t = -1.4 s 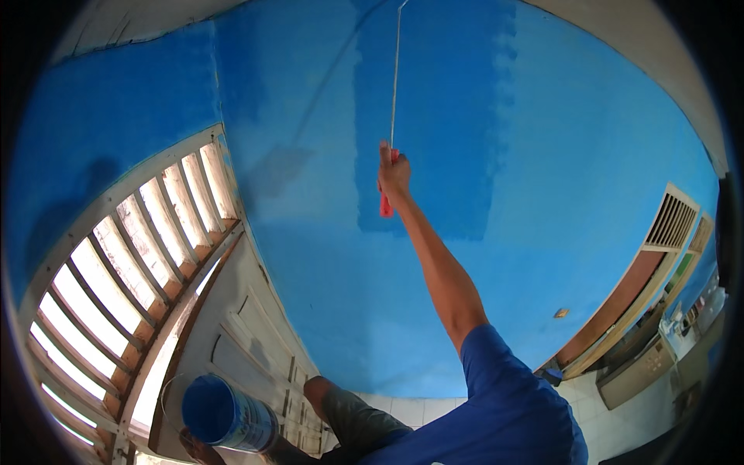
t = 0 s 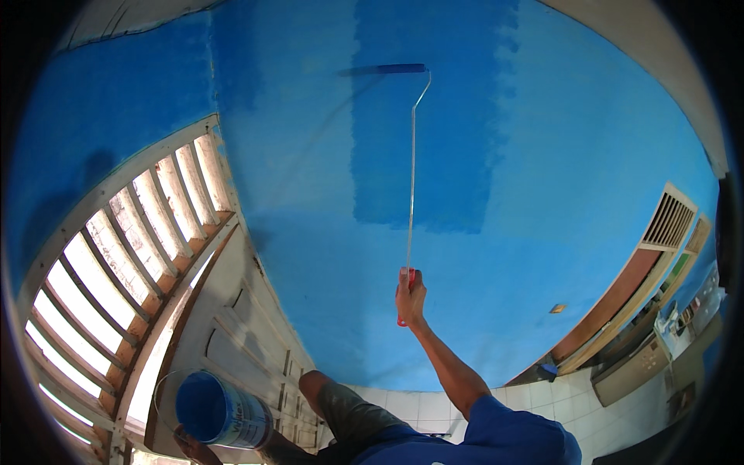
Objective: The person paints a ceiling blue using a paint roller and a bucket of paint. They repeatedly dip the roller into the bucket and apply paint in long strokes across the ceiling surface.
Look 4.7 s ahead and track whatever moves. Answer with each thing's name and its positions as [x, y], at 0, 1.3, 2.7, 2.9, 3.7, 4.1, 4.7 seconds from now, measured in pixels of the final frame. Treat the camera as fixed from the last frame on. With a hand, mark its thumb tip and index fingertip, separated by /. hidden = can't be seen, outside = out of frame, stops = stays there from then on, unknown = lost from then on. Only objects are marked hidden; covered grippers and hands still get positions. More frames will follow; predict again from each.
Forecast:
long paint roller with red handle: [412, 192] [394, 179] [250, 347] [245, 348] [262, 338] [302, 357] [313, 350]
right hand: [404, 270]/[404, 278] [384, 251]/[390, 256] [297, 289]/[287, 268] [287, 289]/[278, 269] [345, 275]/[337, 265] [408, 316]/[401, 309] [414, 368]/[414, 356]

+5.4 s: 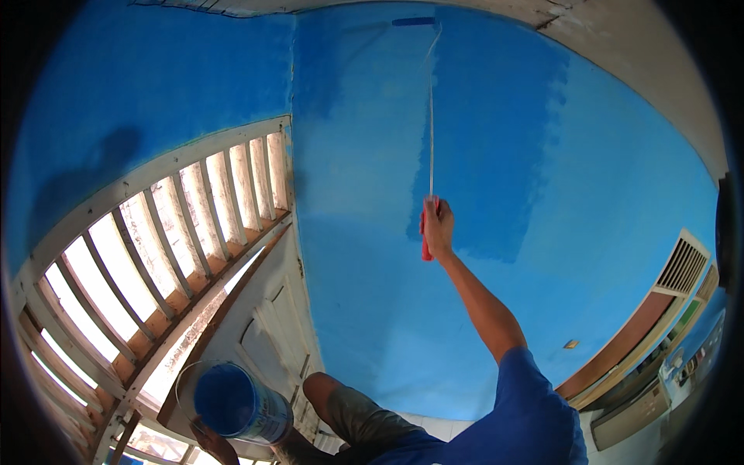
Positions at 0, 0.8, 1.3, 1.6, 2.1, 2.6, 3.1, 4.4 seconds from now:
long paint roller with red handle: [431, 139] [425, 116] [418, 166] [409, 212] [396, 286] [389, 294] [387, 305] [397, 316]
left hand: [223, 432]/[206, 434] [225, 454]/[214, 443] [206, 416]/[199, 414] [200, 421]/[197, 418] [201, 423]/[196, 416] stops
right hand: [428, 197]/[426, 210] [414, 164]/[416, 175] [406, 224]/[406, 233] [396, 267]/[395, 274] [382, 340]/[382, 346] [373, 351]/[371, 355] [371, 360]/[371, 365] [381, 364]/[379, 369]

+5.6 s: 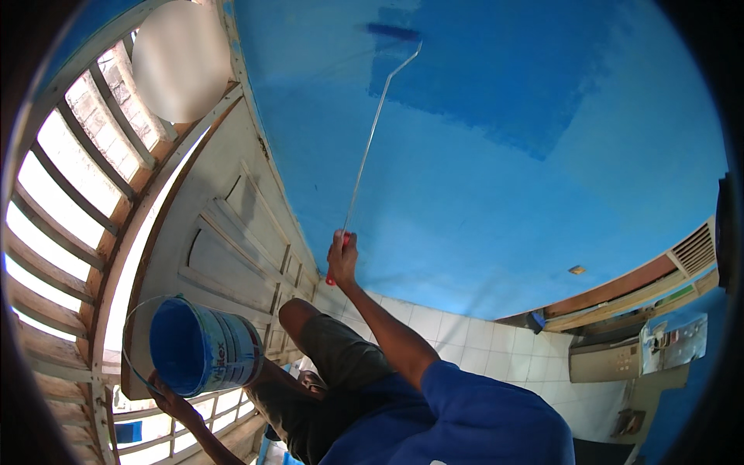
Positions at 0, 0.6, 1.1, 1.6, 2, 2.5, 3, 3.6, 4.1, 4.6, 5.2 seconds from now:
long paint roller with red handle: [364, 160] [382, 210] [397, 171] [398, 39] outside outside outside outside outside outside outside
left hand: [157, 380]/[156, 370] [160, 380]/[157, 368] [157, 376]/[157, 367] [163, 373]/[160, 361] stops
right hand: [338, 234]/[338, 238] [366, 283]/[368, 285] [373, 248]/[374, 254] [368, 119]/[371, 132] outside/[384, 15] [381, 2]/[386, 25] [379, 4]/[382, 27] outside/[408, 2] [423, 0]/[426, 23] [414, 4]/[413, 26] [400, 17]/[403, 39]

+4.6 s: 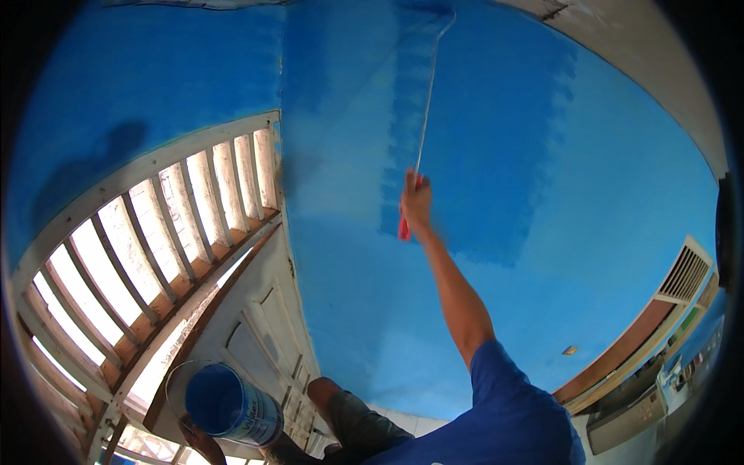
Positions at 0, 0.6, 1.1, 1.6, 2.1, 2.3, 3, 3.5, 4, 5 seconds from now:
long paint roller with red handle: [425, 120] [417, 131] [413, 115] [431, 179] [442, 126] [441, 119] [431, 154] [418, 158] [395, 269] [405, 320]
left hand: [193, 421]/[189, 414] [190, 419]/[189, 414] [195, 419]/[192, 410] [208, 427]/[193, 412] [204, 422]/[194, 411] [202, 421]/[194, 411] [191, 421]/[185, 416] stops
right hand: [410, 171]/[410, 186] [401, 182]/[403, 195] [398, 162]/[401, 176] [412, 242]/[413, 251] [426, 176]/[425, 191] [425, 169]/[424, 185] [407, 209]/[409, 221] [403, 216]/[404, 227] [378, 328]/[381, 333] [399, 380]/[402, 383]

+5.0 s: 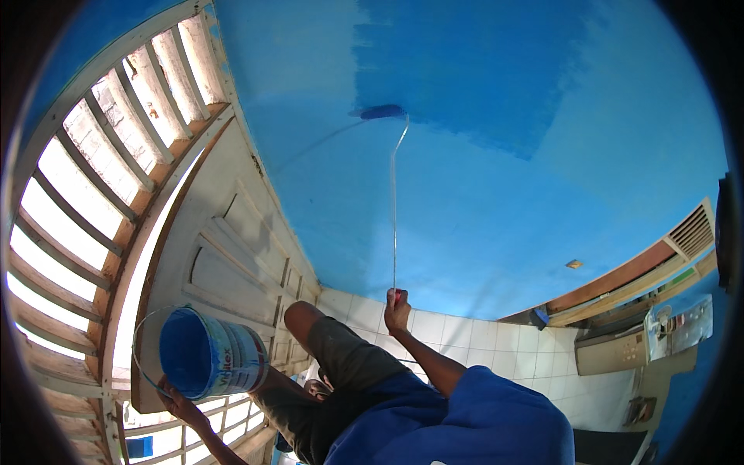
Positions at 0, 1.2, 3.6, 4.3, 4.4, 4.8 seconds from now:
long paint roller with red handle: [395, 215] [385, 209] [493, 277] [488, 272] [473, 274] [400, 275]
right hand: [390, 291]/[395, 293] [369, 276]/[369, 282] [501, 291]/[501, 291] [499, 288]/[499, 288] [481, 289]/[483, 290] [411, 280]/[413, 284]

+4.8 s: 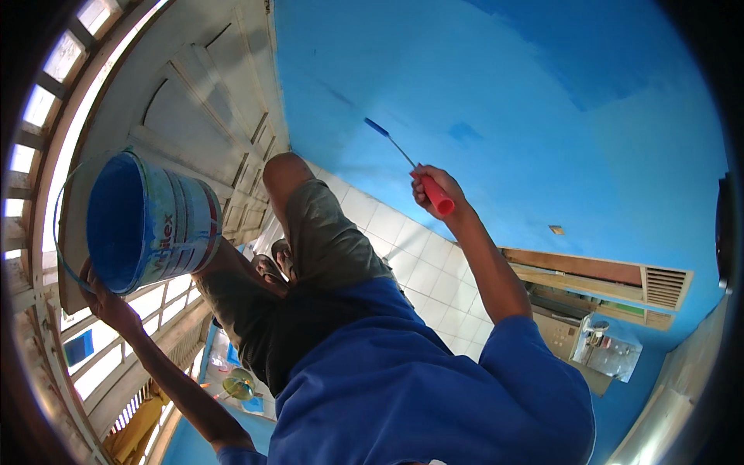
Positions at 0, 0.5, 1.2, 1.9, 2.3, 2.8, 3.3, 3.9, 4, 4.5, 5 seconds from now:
long paint roller with red handle: [406, 157] [337, 66] [309, 33] [317, 39] [361, 105] [409, 83] [356, 93] [334, 89] [328, 94] [345, 116] [358, 139]
bucket of blue paint: [151, 222] [149, 221] [145, 230] [139, 230] [135, 228] [154, 206] [164, 205] [181, 196] [184, 195] [173, 201] [173, 195]
left hand: [93, 274]/[94, 257] [95, 276]/[92, 259] [97, 287]/[93, 273] [99, 291]/[91, 275] [103, 279]/[93, 262] [109, 245]/[104, 228] [115, 242]/[110, 223] [125, 225]/[123, 205] [124, 224]/[124, 204] [114, 226]/[113, 208] [98, 210]/[101, 203]
right hand: [417, 168]/[417, 173] [347, 40]/[347, 46] outside [331, 12]/[330, 15] [426, 189]/[433, 165] [587, 220]/[577, 183] [619, 160]/[600, 98] [620, 97]/[597, 33] [612, 93]/[595, 30] [598, 168]/[591, 114] [558, 201]/[558, 177]

